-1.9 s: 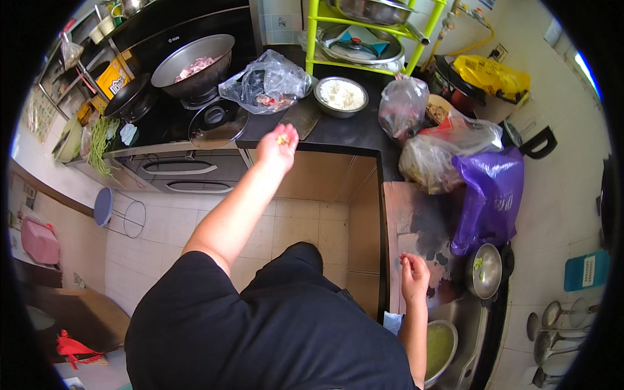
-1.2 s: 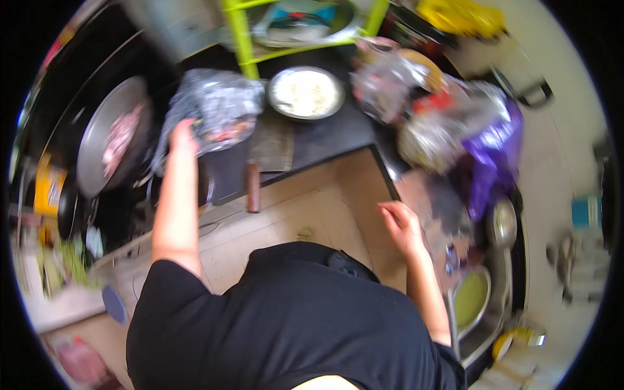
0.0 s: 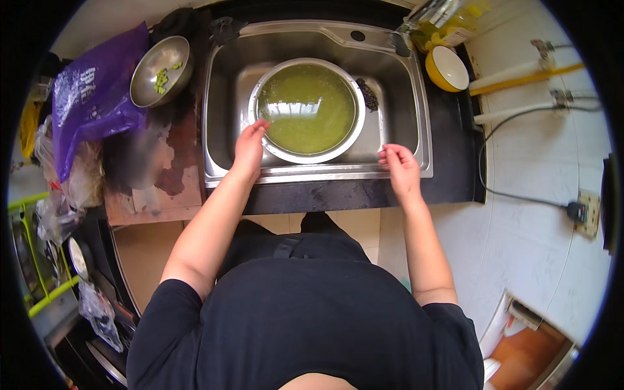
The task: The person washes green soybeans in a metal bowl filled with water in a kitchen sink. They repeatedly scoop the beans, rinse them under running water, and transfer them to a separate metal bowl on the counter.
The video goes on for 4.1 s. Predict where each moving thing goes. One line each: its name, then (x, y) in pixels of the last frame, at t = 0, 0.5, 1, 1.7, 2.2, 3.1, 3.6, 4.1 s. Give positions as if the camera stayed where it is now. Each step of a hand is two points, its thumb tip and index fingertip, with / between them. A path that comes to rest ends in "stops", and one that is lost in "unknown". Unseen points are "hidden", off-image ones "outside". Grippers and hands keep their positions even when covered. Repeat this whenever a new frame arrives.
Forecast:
left hand: (259, 127)/(259, 121) (248, 109)/(250, 105) (252, 108)/(255, 102) (249, 106)/(250, 101) (247, 105)/(249, 99) (247, 104)/(250, 98) (248, 105)/(250, 98) (257, 98)/(257, 94)
right hand: (386, 150)/(381, 147) (365, 109)/(372, 105) (361, 106)/(367, 104) stops

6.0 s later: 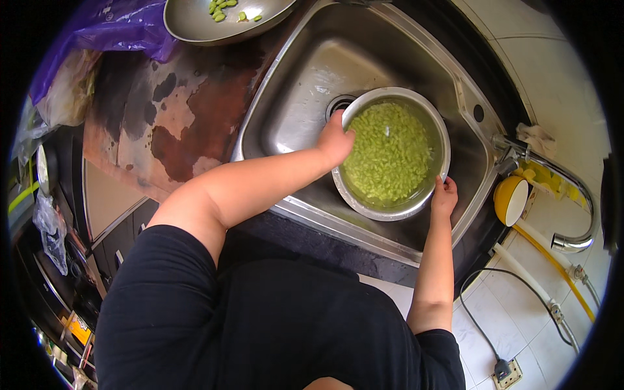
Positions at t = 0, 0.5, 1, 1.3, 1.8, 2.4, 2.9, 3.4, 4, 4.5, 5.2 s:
small bunch of blemished soybeans: hidden hidden hidden hidden hidden hidden hidden hidden hidden (373, 139) (336, 104)
left hand: (351, 131)/(344, 113) (306, 95)/(315, 96) (346, 95)/(356, 95) (325, 100)/(325, 100) (352, 122)/(359, 117) (349, 115)/(349, 113) (334, 91)/(334, 87) (337, 100)/(340, 96) (347, 100)/(350, 100) (373, 137)/(369, 136) (336, 95)/(346, 98)
right hand: (438, 177)/(443, 177) (443, 174)/(442, 173) (435, 175)/(446, 166) (434, 174)/(445, 168) (433, 176)/(445, 169) (431, 177)/(445, 171) (395, 148)/(394, 142) (378, 136)/(380, 129) (382, 138)/(385, 131) (376, 147)/(380, 141) (367, 120)/(360, 115)

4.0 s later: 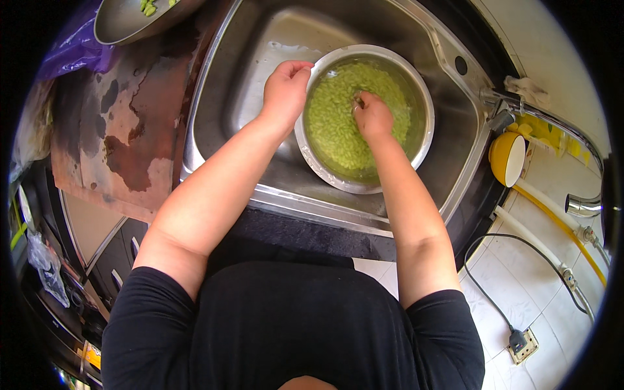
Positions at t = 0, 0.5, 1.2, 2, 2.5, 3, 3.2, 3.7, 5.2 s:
small bunch of blemished soybeans: hidden (343, 107) (296, 74) (296, 75) hidden hidden hidden hidden hidden
handful of green soybeans: hidden hidden hidden hidden hidden (352, 126) (364, 121) hidden hidden
left hand: (306, 67)/(311, 67) (342, 104)/(339, 103) (294, 64)/(306, 66) (297, 65)/(304, 68) (295, 67)/(302, 69) (295, 68)/(301, 70) (293, 68)/(300, 70) (286, 64)/(292, 64) (286, 57)/(291, 57)
right hand: (356, 105)/(358, 97) (347, 115)/(352, 108) (336, 88)/(329, 85) (377, 95)/(378, 93) (385, 109)/(395, 109) (361, 106)/(346, 107) (378, 107)/(362, 100) (418, 119)/(402, 113) (349, 150)/(344, 153)

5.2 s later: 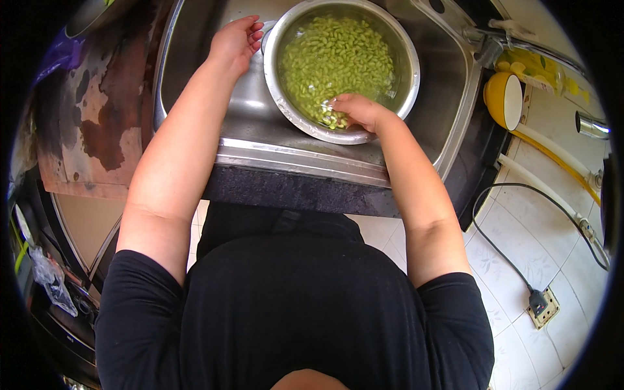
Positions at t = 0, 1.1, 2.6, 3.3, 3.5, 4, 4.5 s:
small bunch of blemished soybeans: hidden (334, 79) (410, 147) (304, 127) (282, 125) (213, 104) (221, 101)
left hand: (251, 19)/(258, 19) (331, 87)/(339, 76) (395, 144)/(399, 137) (379, 131)/(377, 124) (299, 98)/(305, 90) (208, 80)/(213, 93) (220, 78)/(229, 88)
right hand: (332, 104)/(328, 109) (343, 81)/(341, 70) (413, 159)/(426, 158) (384, 149)/(387, 139) (379, 125)/(370, 118) (369, 64)/(367, 56) (355, 62)/(357, 57)

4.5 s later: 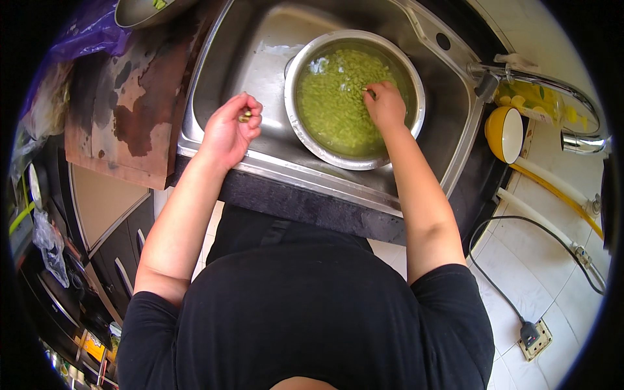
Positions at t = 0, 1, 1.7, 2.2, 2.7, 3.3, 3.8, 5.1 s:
small bunch of blemished soybeans: (245, 115) (177, 111) (53, 251) hidden hidden hidden hidden hidden
handful of green soybeans: hidden hidden hidden hidden hidden hidden (356, 80) (349, 120)
left hand: (246, 95)/(252, 105) (166, 110)/(176, 100) (52, 261)/(50, 254) (40, 233)/(38, 218) (132, 134)/(153, 120) (316, 72)/(321, 80) (356, 59)/(344, 57) (356, 91)/(366, 101)
right hand: (367, 94)/(369, 89) (347, 122)/(348, 108) (74, 134)/(72, 128) (83, 140)/(85, 131) (299, 156)/(296, 147) (400, 130)/(391, 128) (373, 70)/(372, 77) (365, 98)/(355, 96)

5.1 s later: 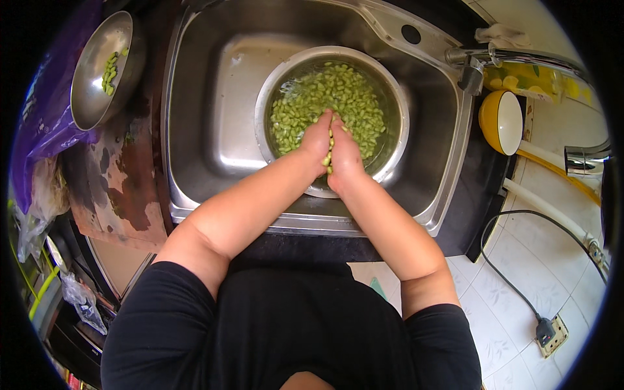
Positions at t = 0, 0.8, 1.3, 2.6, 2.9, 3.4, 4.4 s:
handful of green soybeans: (330, 146) (328, 122) (320, 138) (342, 154) (335, 143) (322, 121) (325, 132)
left hand: (331, 113)/(344, 121) (313, 97)/(304, 99) (315, 106)/(316, 108) (345, 124)/(346, 131) (319, 121)/(313, 113) (311, 99)/(326, 102) (322, 110)/(343, 112)
right hand: (340, 122)/(332, 119) (350, 107)/(358, 101) (335, 111)/(324, 115) (346, 116)/(343, 114) (353, 111)/(351, 109) (336, 106)/(323, 103) (348, 140)/(347, 129)

